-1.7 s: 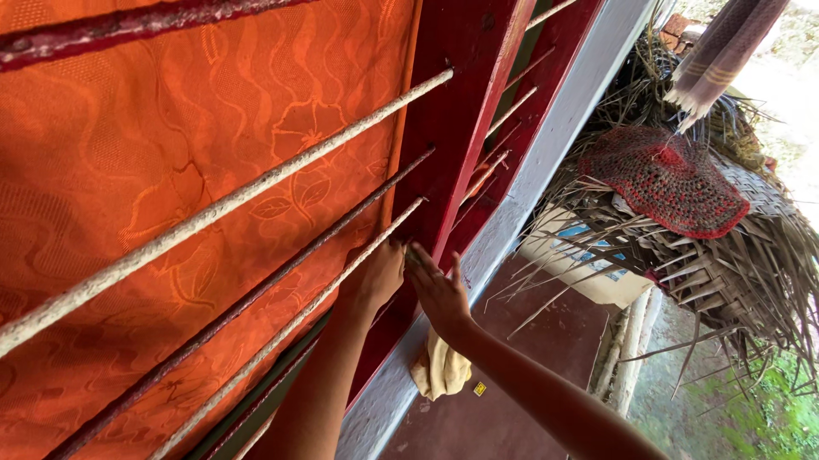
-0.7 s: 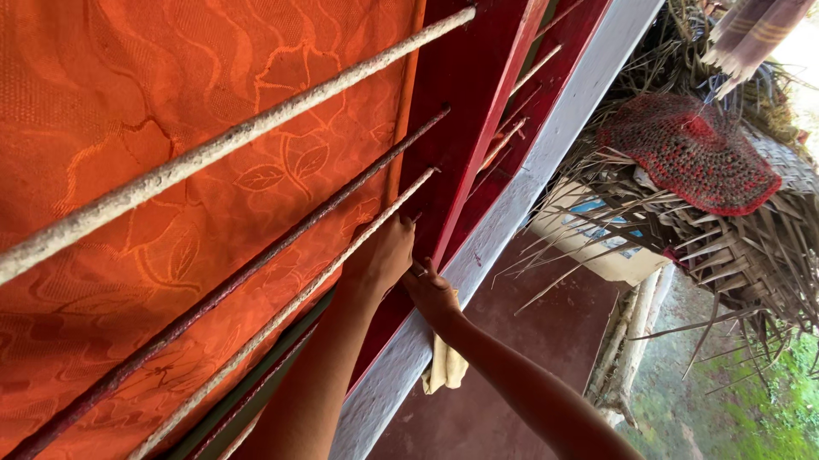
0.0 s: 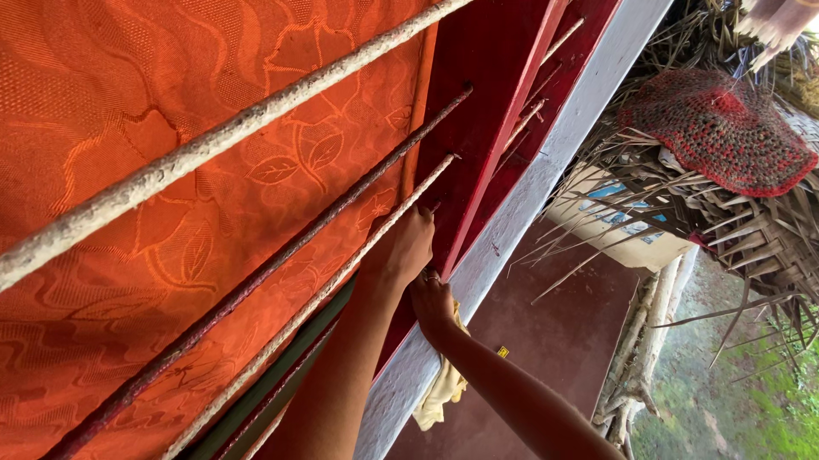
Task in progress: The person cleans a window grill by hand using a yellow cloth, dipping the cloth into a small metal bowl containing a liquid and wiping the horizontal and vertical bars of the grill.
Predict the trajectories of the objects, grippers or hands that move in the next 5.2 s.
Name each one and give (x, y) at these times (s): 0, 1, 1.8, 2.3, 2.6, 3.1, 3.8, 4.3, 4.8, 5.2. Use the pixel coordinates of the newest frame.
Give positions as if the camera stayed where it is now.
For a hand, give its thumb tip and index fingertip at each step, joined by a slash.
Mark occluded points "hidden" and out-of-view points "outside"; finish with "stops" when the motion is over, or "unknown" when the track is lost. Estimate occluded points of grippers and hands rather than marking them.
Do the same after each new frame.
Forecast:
yellow cloth with blue print: (442, 381) (452, 365) (464, 311) (390, 343) (403, 344) (382, 354) (381, 355) (371, 371) (396, 350) (427, 335)
left hand: (418, 236)/(425, 217) (411, 233)/(417, 209) (466, 210)/(471, 165) (452, 220)/(474, 194) (452, 220)/(484, 188) (438, 228)/(476, 190) (444, 229)/(482, 189) (445, 231)/(480, 188) (443, 229)/(478, 191) (502, 220)/(506, 217)
right hand: (423, 295)/(421, 275) (463, 306)/(429, 277) (527, 122)/(548, 66) (414, 283)/(460, 244) (424, 244)/(478, 201) (415, 291)/(457, 259) (417, 290)/(456, 260) (409, 304)/(438, 295) (419, 294)/(452, 266) (439, 258)/(456, 231)

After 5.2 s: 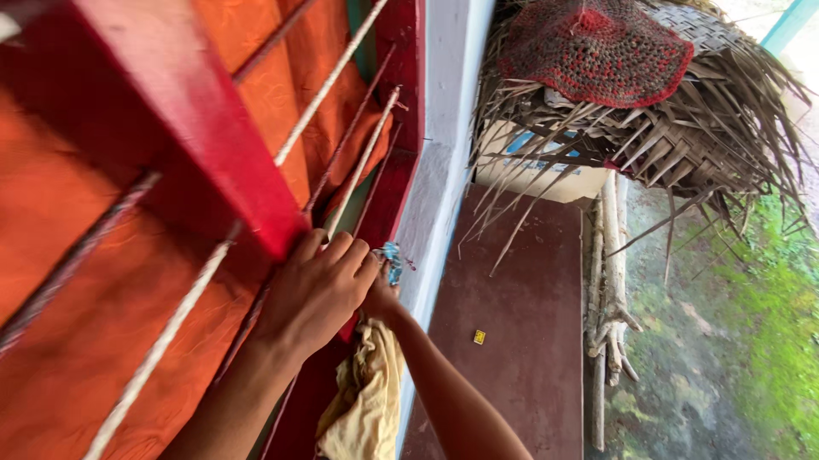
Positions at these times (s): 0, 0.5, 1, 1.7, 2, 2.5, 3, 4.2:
yellow cloth with blue print: (366, 390) (383, 366) (415, 298) (426, 230) (420, 230) (441, 229) (441, 237) (409, 380)
left hand: (354, 272)/(358, 267) (392, 216)/(387, 207) (386, 215)/(381, 211) (387, 187)/(385, 184) (383, 188)/(382, 185) (387, 197)/(386, 195) (388, 212)/(386, 211) (370, 296)/(370, 287)
right hand: (352, 297)/(360, 260) (373, 316)/(347, 297) (394, 242)/(377, 227) (410, 181)/(387, 158) (414, 195)/(401, 152) (379, 216)/(401, 177) (381, 249)/(387, 216) (423, 370)/(389, 311)

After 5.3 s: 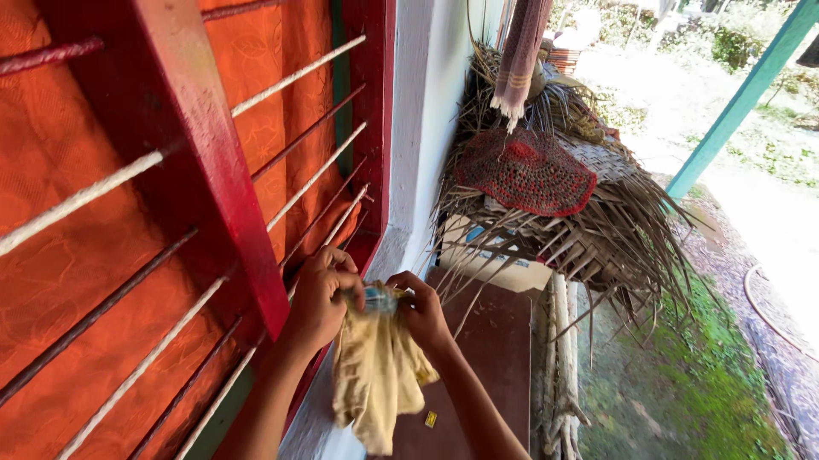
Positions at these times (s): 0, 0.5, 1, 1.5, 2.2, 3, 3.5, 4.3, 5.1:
yellow cloth with blue print: (377, 360) (366, 293) (364, 263) (404, 184) (392, 102) (410, 113) (390, 135) (402, 115) (405, 153)
left hand: (346, 302)/(361, 298) (350, 225)/(333, 221) (383, 174)/(363, 184) (389, 139)/(382, 137) (383, 11)/(379, 5) (356, 44)/(349, 42) (365, 59)/(347, 70) (353, 63)/(346, 75) (361, 96)/(352, 94)
right hand: (395, 302)/(388, 286) (352, 292)/(368, 253) (382, 218)/(384, 178) (413, 128)/(423, 102) (368, 25)/outside (384, 50)/(369, 11) (389, 72)/(385, 41) (395, 35)/outside (379, 124)/(372, 91)

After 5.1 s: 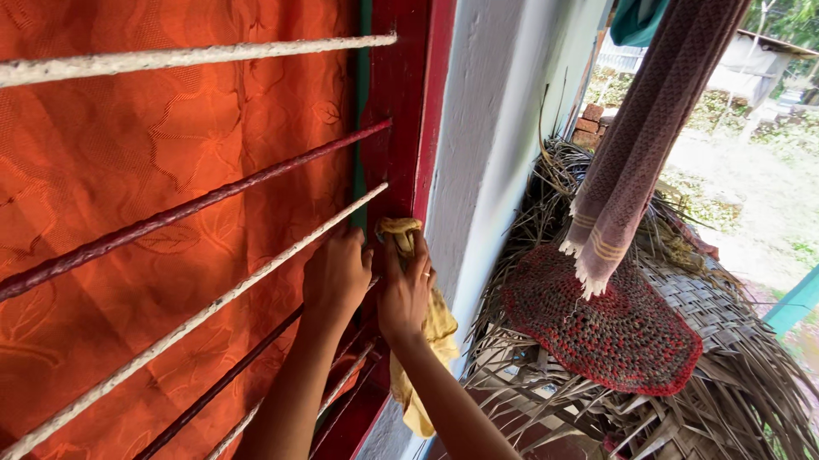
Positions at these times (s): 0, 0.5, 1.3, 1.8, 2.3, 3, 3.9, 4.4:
yellow cloth with blue print: (425, 332) (401, 367) (392, 390) (388, 401) (404, 393) (398, 402) stops
left hand: (370, 251)/(358, 245) (361, 269)/(357, 254) (366, 272)/(362, 252) (376, 324)/(388, 291) (364, 298)/(349, 300) (365, 313)/(366, 295) (362, 346)/(365, 320) (360, 342)/(367, 325)
right hand: (394, 280)/(390, 239) (392, 315)/(380, 280) (410, 354)/(389, 319) (386, 339)/(386, 312) (438, 344)/(433, 302) (402, 367)/(391, 338) (384, 345)/(375, 324) (415, 385)/(396, 366)

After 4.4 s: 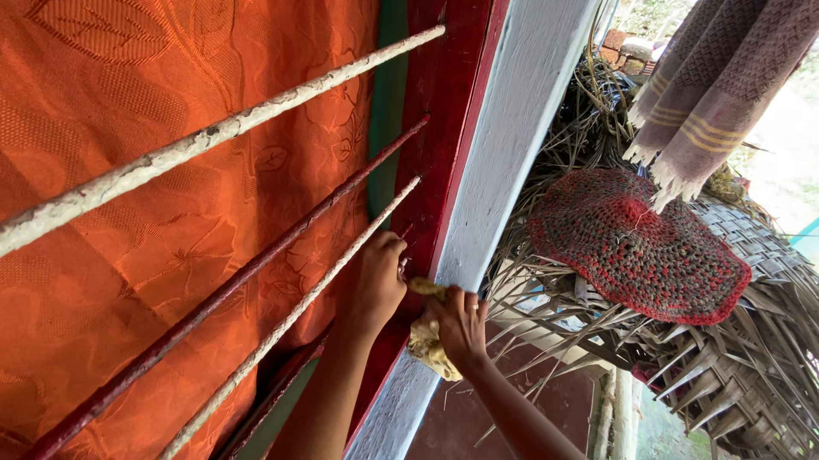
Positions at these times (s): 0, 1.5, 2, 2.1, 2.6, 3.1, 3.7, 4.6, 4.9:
yellow cloth with blue print: (431, 339) (459, 369) (455, 360) (458, 358) (452, 358) (448, 331) (447, 337) (472, 250) (498, 198)
left hand: (395, 263)/(404, 243) (392, 267)/(401, 262) (397, 264)/(402, 262) (394, 268)/(399, 265) (393, 264)/(402, 261) (393, 268)/(399, 262) (395, 270)/(403, 263) (493, 45)/(505, 21) outside
right hand: (452, 315)/(429, 294) (435, 333)/(414, 311) (413, 338)/(400, 317) (422, 337)/(406, 315) (459, 308)/(463, 275) (411, 290)/(449, 251) (415, 305)/(444, 262) (464, 157)/(490, 75) (489, 102)/outside

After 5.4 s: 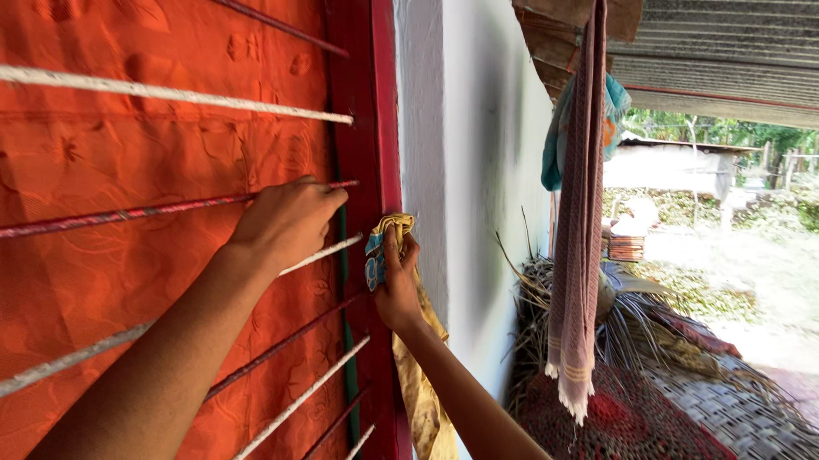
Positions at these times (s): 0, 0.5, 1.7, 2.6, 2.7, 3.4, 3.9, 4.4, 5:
yellow cloth with blue print: (416, 358) (420, 270) (419, 341) (429, 340) (422, 341) (440, 330) (406, 362) (414, 412) (366, 447)
left hand: (318, 217)/(331, 203) (309, 151)/(323, 135) (309, 189)/(299, 166) (313, 199)/(301, 189) (300, 195)/(298, 190) (280, 195)/(292, 194) (286, 195)/(299, 194) (285, 204)/(295, 199) (283, 226)/(282, 213)
right hand: (390, 287)/(390, 223) (376, 169)/(350, 123) (377, 258)/(349, 222) (375, 237)/(344, 207) (374, 239)/(346, 206) (402, 236)/(370, 204) (395, 283)/(353, 249) (399, 329)/(372, 298) (409, 340)/(406, 277)

